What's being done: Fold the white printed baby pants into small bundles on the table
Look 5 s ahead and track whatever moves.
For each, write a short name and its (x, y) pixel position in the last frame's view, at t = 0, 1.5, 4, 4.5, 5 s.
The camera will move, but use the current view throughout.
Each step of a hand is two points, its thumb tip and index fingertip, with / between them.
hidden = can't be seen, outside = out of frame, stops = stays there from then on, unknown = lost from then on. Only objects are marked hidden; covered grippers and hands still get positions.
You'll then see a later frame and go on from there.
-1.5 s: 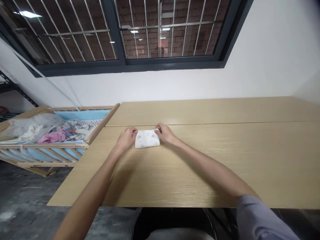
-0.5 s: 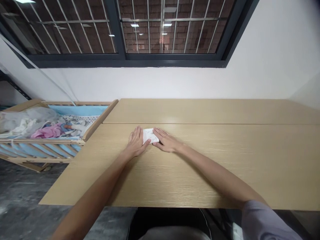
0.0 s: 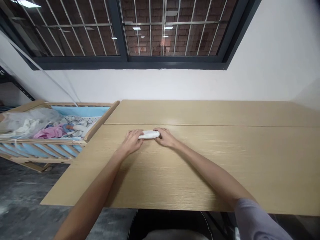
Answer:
white printed baby pants: (149, 135) (152, 144) outside (93, 232) (156, 146)
left hand: (144, 140)/(145, 135) (162, 159)/(154, 155) unknown
right hand: (156, 138)/(153, 130) (153, 138)/(148, 131) (113, 233)/(105, 231) (135, 204)/(130, 189) (174, 118)/(172, 118)

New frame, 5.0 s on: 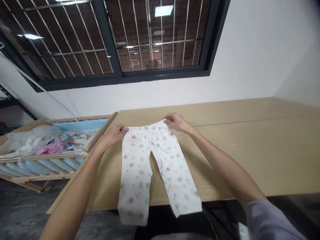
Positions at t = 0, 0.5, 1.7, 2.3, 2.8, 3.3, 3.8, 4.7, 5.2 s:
white printed baby pants: (151, 148) (157, 149) (142, 163) (141, 156) (141, 162) (146, 170) (145, 157) (145, 148) (146, 154)
left hand: (128, 128)/(124, 134) (153, 135)/(149, 134) (127, 189)/(129, 199) (148, 210)/(141, 189) (141, 207)/(138, 188) (132, 216)/(143, 208) (135, 154)/(136, 151) (155, 178)/(147, 168) (149, 176)/(146, 168)
right hand: (165, 121)/(163, 121) (166, 129)/(165, 127) (139, 130)/(140, 129) (130, 177)/(123, 167) (136, 139)/(135, 133) (160, 211)/(149, 204) (151, 148)/(149, 145) (140, 169)/(132, 163) (143, 148)/(138, 141)

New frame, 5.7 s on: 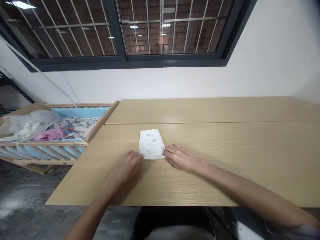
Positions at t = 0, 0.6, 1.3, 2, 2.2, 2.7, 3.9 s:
white printed baby pants: (152, 145) (156, 142) (155, 142) (156, 140) (156, 137) (156, 139) (156, 140)
left hand: (140, 161)/(144, 163) (144, 137)/(145, 139) (159, 149)/(153, 136) (156, 151)/(154, 140) (151, 141)/(152, 139) (151, 141)/(147, 139) (150, 140)/(145, 141)
right hand: (168, 159)/(162, 158) (166, 133)/(163, 134) (157, 149)/(153, 137) (164, 149)/(159, 136) (164, 138)/(160, 130) (156, 129)/(157, 125) (161, 128)/(158, 125)

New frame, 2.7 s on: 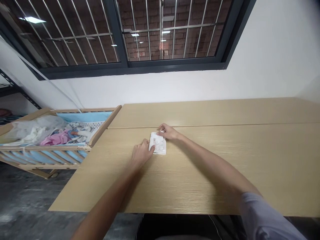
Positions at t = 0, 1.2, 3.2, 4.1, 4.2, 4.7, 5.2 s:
white printed baby pants: (158, 143) (158, 144) (104, 234) (148, 197) (168, 184) (169, 145) (170, 147)
right hand: (157, 133)/(158, 128) (162, 132)/(159, 128) (125, 232)/(120, 219) (193, 176)/(181, 164) (197, 150)/(191, 146) (182, 126)/(179, 125) (179, 126)/(179, 124)

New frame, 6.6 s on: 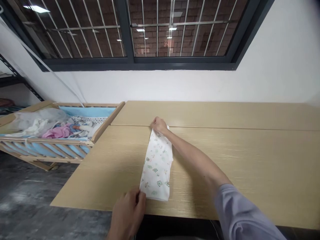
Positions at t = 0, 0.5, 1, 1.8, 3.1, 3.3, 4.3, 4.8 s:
white printed baby pants: (158, 164) (159, 156) (158, 163) (164, 171) (162, 140) (162, 147) (164, 139) (163, 135)
left hand: (140, 192)/(141, 208) (159, 216)/(159, 193) (159, 214)/(160, 193) (144, 211)/(158, 211) (167, 170)/(160, 159) (164, 169)/(160, 159) (154, 139)/(155, 140) (163, 132)/(157, 123)
right hand: (153, 124)/(154, 122) (148, 193)/(137, 175) (156, 132)/(152, 126) (180, 213)/(169, 210) (155, 156)/(149, 146) (160, 138)/(156, 130) (174, 138)/(171, 140) (167, 132)/(165, 126)

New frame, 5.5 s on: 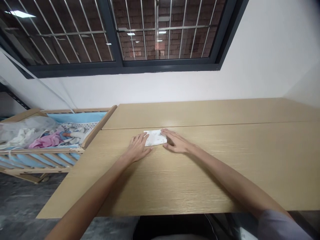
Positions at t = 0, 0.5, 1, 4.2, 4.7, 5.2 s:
white printed baby pants: (155, 138) (155, 132) (155, 144) hidden outside (122, 208)
left hand: (152, 148)/(149, 135) (147, 136)/(149, 135) (152, 150)/(148, 144) unknown
right hand: (164, 146)/(160, 132) (163, 134)/(158, 127) (157, 136)/(154, 127) unknown

